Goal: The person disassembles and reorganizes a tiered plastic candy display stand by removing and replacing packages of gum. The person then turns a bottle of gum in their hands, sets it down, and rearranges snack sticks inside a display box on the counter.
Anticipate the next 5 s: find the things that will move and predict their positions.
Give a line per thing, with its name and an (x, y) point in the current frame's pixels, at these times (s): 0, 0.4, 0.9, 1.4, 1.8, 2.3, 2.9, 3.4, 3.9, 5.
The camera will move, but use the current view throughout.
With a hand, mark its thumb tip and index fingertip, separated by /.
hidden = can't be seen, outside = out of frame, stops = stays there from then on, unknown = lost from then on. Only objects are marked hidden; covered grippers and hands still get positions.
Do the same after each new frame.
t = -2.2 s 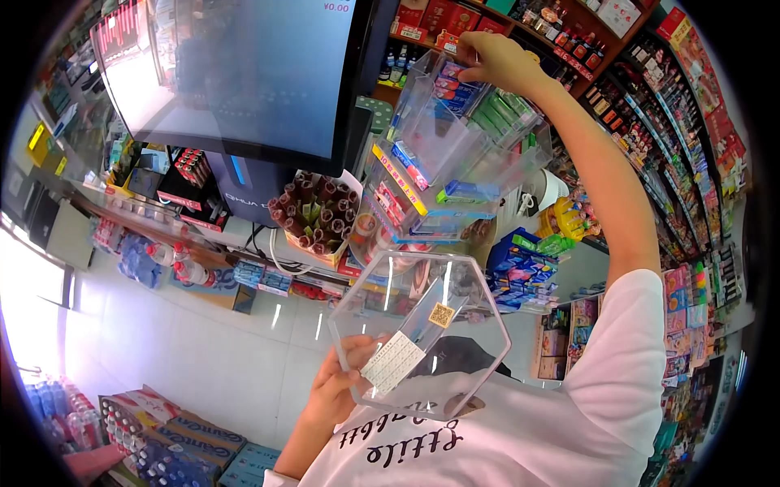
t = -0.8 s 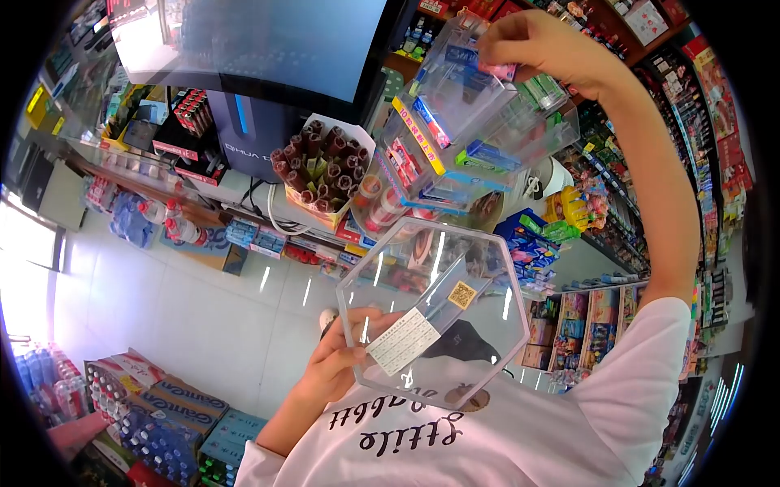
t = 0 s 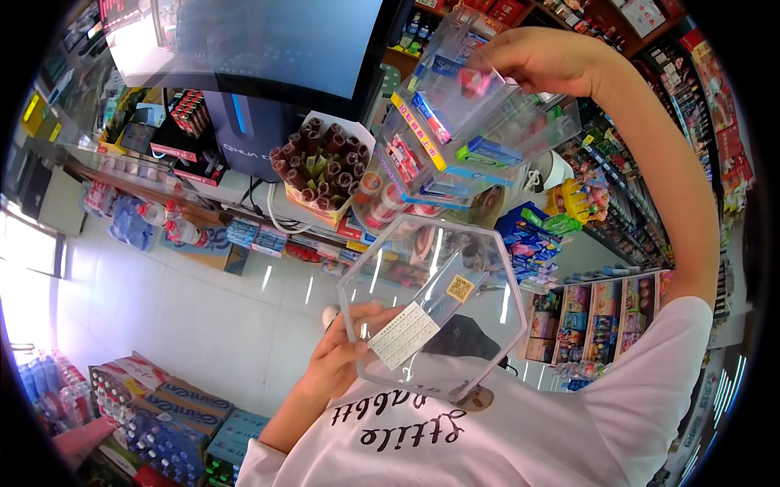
clear hexagonal plastic lid: (431, 308) (433, 306) (432, 307) (444, 303) (447, 302) (453, 302) (445, 308) (440, 310) (441, 309) (445, 307)
blue and pink gum pack: (461, 74) (443, 100) (440, 106) stops
blue and pink gum pack: hidden hidden hidden (478, 40) (519, 1) (489, 46) (450, 87) (448, 96) stops
blue and pink gum pack: hidden hidden hidden hidden hidden hidden hidden (482, 54) (480, 51) (530, 50)
left hand: (364, 348)/(380, 306) (367, 344)/(380, 303) (363, 348)/(375, 305) (385, 343)/(394, 299) (391, 340)/(399, 297) (392, 340)/(404, 298) (383, 346)/(396, 304) (378, 349)/(390, 305) (383, 347)/(392, 305) (384, 345)/(395, 302)
right hand: (472, 65)/(469, 79) (468, 99)/(455, 96) (498, 47)/(505, 29) (495, 45)/(495, 0) (527, 8)/outside (520, 33)/(508, 36) (481, 56)/(474, 82) (517, 26)/(514, 20) (481, 51)/(488, 22) (533, 33)/(524, 28)

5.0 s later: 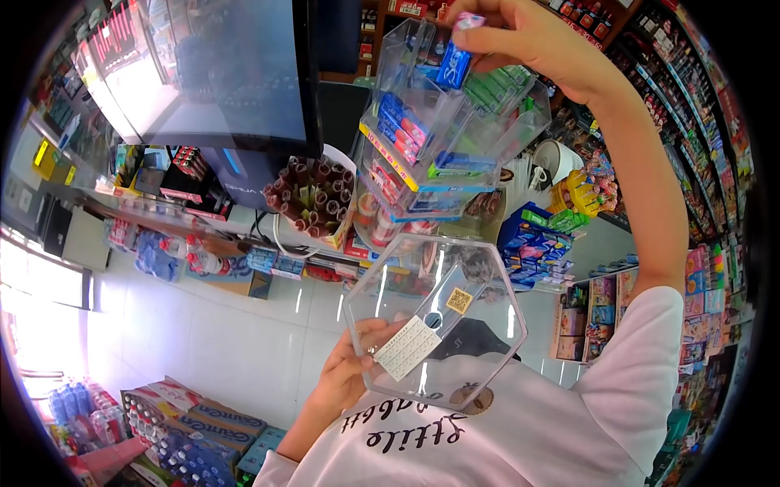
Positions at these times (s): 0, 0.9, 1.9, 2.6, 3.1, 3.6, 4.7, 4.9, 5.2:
clear hexagonal plastic lid: (435, 321) (432, 331) (689, 131) (489, 73) (508, 97) (508, 97) (508, 92) (518, 84) (524, 82)
blue and pink gum pack: (458, 52) (410, 95) (417, 109) (417, 109) (417, 109) (417, 109) hidden hidden hidden
tiered clear plastic display stand: (439, 144) (439, 144) (439, 144) (439, 144) (439, 144) (433, 159) stops
right hand: (458, 32)/(457, 28) (418, 72)/(432, 89) unknown

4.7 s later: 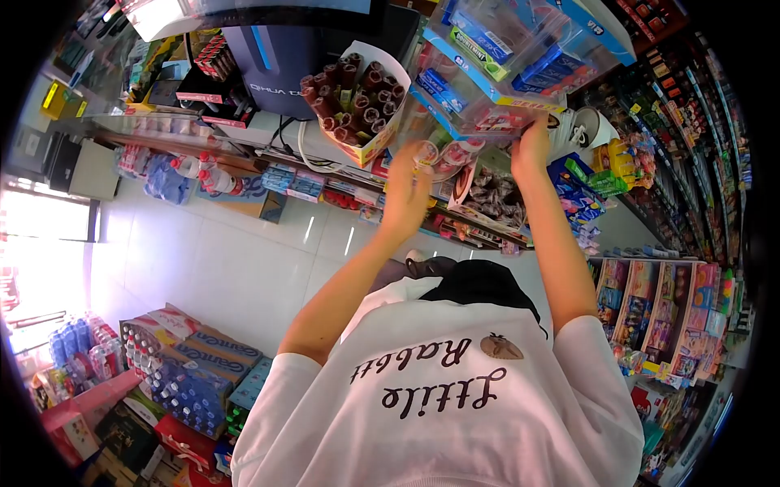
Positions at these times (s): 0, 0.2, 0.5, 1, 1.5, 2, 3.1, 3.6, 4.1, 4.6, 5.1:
tiered clear plastic display stand: (487, 79) (487, 80) (487, 82) (485, 83) (489, 80) (487, 76) (488, 90) (487, 87) (485, 91) (485, 98) (482, 99)
left hand: (425, 169)/(415, 141) (395, 161)/(386, 140) (394, 161)/(386, 142) (421, 143)/(412, 116) (427, 176)/(419, 161) (394, 160)/(421, 148) (391, 131)/(437, 125) (390, 132)/(439, 125) (391, 137)/(443, 128) (385, 151)/(439, 135) (403, 156)/(430, 144)
right hand: (543, 106)/(524, 105) (539, 103)/(521, 102) (547, 91)/(527, 87) (528, 121)/(514, 114) (517, 103)/(510, 104) (517, 110)/(510, 110) (525, 107)/(512, 105) stops

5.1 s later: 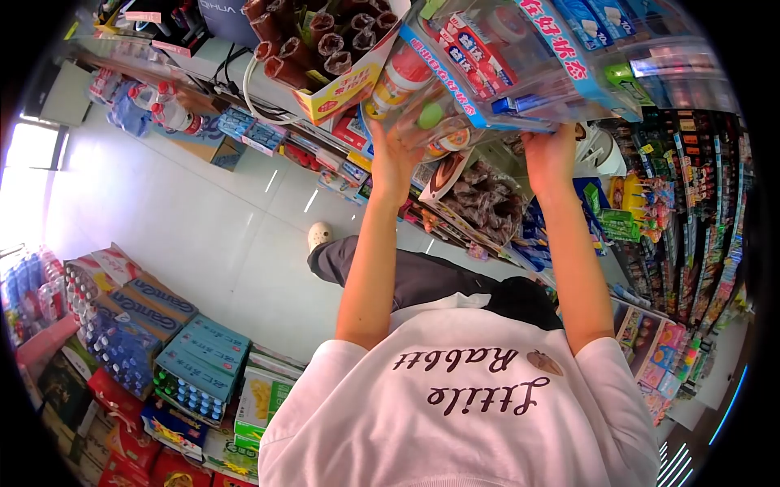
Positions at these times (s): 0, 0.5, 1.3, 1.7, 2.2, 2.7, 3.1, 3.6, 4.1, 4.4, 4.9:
left hand: (375, 119)/(418, 113) (383, 136)/(398, 128) (372, 159)/(380, 150) (320, 195)/(330, 191) (281, 223)/(295, 222) (289, 233)/(301, 230) (293, 233)/(306, 230) (290, 230)/(304, 227) (292, 227)/(306, 224) (300, 223)/(314, 222) (382, 140)/(388, 129)
right hand: (560, 101)/(549, 92) (546, 102)/(536, 90) (405, 172)/(403, 152) (398, 136)/(421, 112) (396, 115)/(426, 101) (401, 116)/(427, 99) (404, 133)/(422, 111) (394, 128)/(414, 119) (401, 127)/(421, 115) (395, 137)/(428, 123) (391, 136)/(408, 133)

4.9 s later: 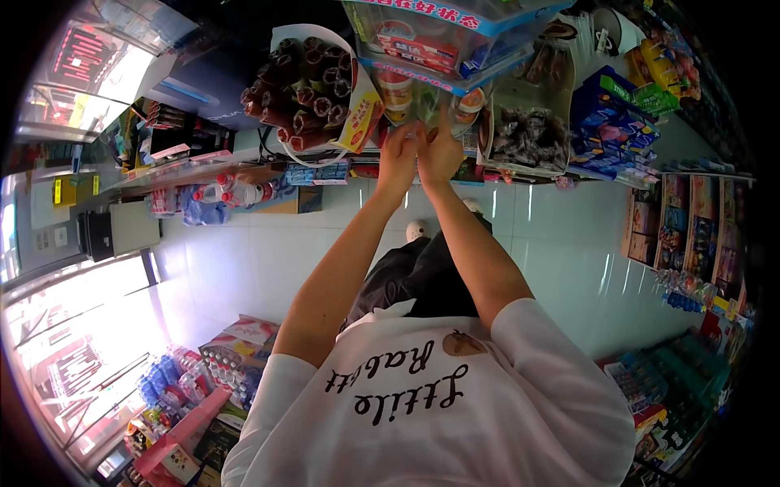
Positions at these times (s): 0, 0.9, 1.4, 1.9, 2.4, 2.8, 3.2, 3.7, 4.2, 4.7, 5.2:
green gum bottle: (430, 103) (433, 105) (427, 103) (426, 105) (423, 107) (423, 113) (426, 112) (428, 112) (426, 125) (418, 151) (459, 240)
left hand: (413, 138)/(414, 125) (403, 117)/(408, 123) (405, 114)/(411, 119) (403, 115)/(412, 122) (406, 114)/(413, 122) (400, 114)/(408, 122) (399, 116)/(406, 120) (402, 117)/(409, 124) (407, 135)/(409, 138) (408, 156)/(418, 153) (460, 282)/(439, 196)
right hand: (421, 128)/(433, 118) (427, 113)/(433, 116) (431, 107)/(424, 113) (417, 118)/(422, 122) (421, 119)/(426, 123) (414, 142)/(435, 122) (411, 125)/(426, 116) (419, 132)/(425, 121) (422, 152)/(440, 125) (421, 168)/(425, 159) (493, 272)/(454, 195)

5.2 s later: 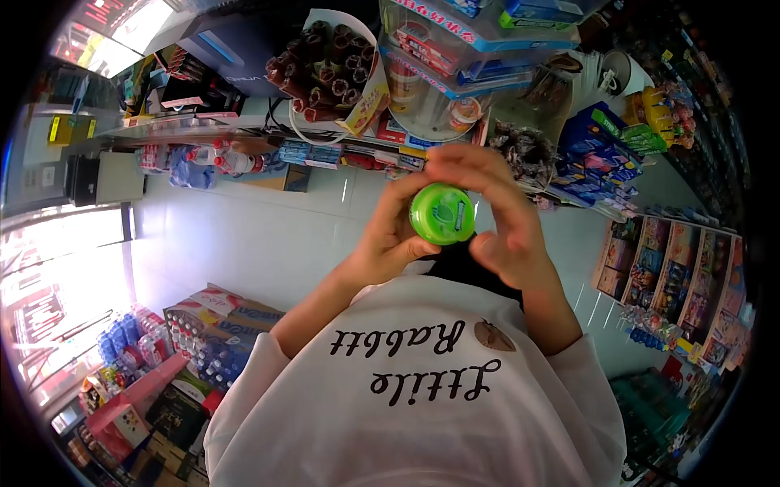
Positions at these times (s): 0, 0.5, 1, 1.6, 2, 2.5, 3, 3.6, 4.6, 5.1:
green gum bottle: (441, 214) (520, 245) (521, 252) (537, 248) (539, 256) (548, 273) (553, 266) (549, 257) (566, 245) (674, 282)
left hand: (436, 253)/(429, 178) (519, 280)/(499, 198) (539, 297)/(492, 199) (474, 214)/(558, 247) (472, 220)/(558, 253) (485, 199)/(533, 223) (488, 196)/(546, 226) (481, 184)/(544, 220) (520, 218)/(550, 212) (686, 281)/(664, 255)
right hand: (468, 234)/(444, 171) (569, 174)/(519, 192) (576, 174)/(506, 179) (581, 145)/(503, 194) (589, 154)/(513, 198) (637, 263)/(569, 227) (640, 259)/(572, 217) (637, 257)/(576, 213) (641, 267)/(582, 202) (691, 297)/(686, 248)

